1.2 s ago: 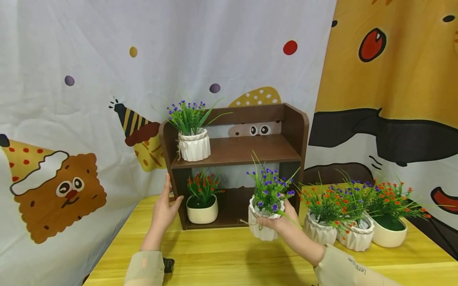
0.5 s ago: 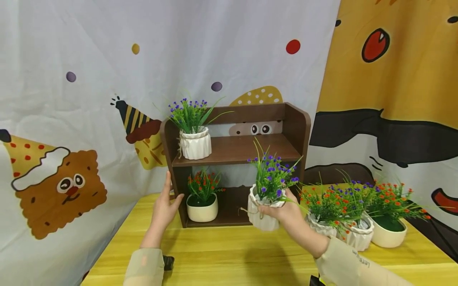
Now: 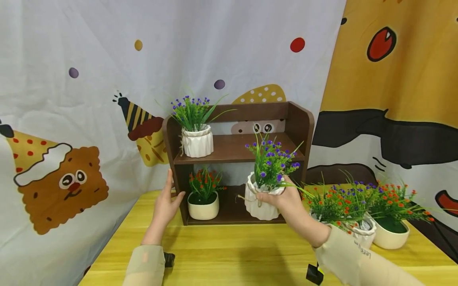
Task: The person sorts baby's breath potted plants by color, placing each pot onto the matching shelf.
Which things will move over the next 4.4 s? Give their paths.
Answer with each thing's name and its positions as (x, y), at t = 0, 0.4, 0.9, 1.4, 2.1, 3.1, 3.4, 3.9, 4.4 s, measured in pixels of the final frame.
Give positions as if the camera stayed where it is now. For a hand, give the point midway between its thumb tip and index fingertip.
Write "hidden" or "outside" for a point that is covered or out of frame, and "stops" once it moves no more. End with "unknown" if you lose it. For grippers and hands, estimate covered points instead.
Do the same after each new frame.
purple flowers in white ribbed pot with twine: (266, 188) (265, 174) (262, 156) (256, 138) (247, 125) (239, 122) (235, 124) (235, 128) (232, 129)
right hand: (264, 184) (262, 172) (259, 154) (252, 135) (244, 122) (237, 118) (235, 119) (235, 122) (233, 124)

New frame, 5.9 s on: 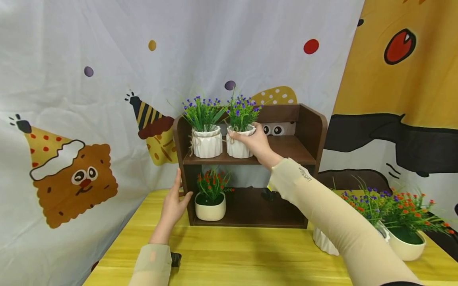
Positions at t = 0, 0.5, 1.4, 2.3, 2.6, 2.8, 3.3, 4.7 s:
orange flowers in white ribbed pot: (324, 240) (324, 240) (324, 240) (324, 240) (337, 228) (331, 227) (326, 226) (327, 226)
right hand: (243, 126) (262, 133) (303, 233) (350, 245) (349, 242) (347, 244) (343, 244) (337, 224)

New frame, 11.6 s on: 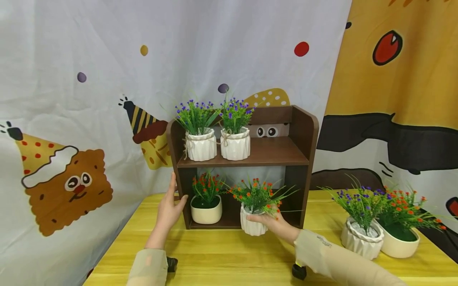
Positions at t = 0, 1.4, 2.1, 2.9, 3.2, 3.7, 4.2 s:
orange flowers in white ribbed pot: (255, 210) (248, 203) (245, 202) stops
right hand: (251, 203) (243, 198) (241, 197) (240, 196) (240, 197) (263, 209) (298, 221)

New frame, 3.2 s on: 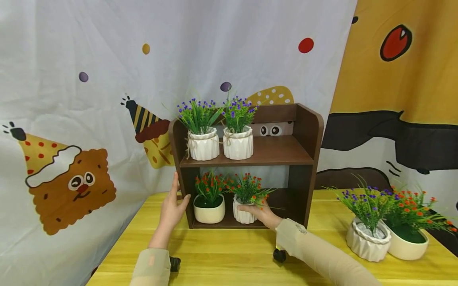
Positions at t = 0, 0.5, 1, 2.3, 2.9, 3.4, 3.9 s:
right hand: (242, 197) (267, 209) (302, 222) (385, 226) (376, 228) (373, 226) (368, 224)

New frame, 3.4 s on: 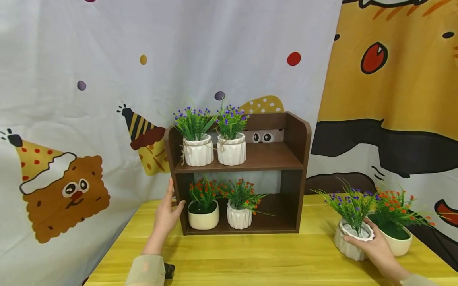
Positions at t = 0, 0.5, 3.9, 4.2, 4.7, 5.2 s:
purple flowers in white ribbed pot: (354, 228) (351, 226) (301, 149) (294, 140) (283, 134) (275, 134)
right hand: (360, 228) (356, 226) (301, 145) (299, 137) (286, 130) (278, 131)

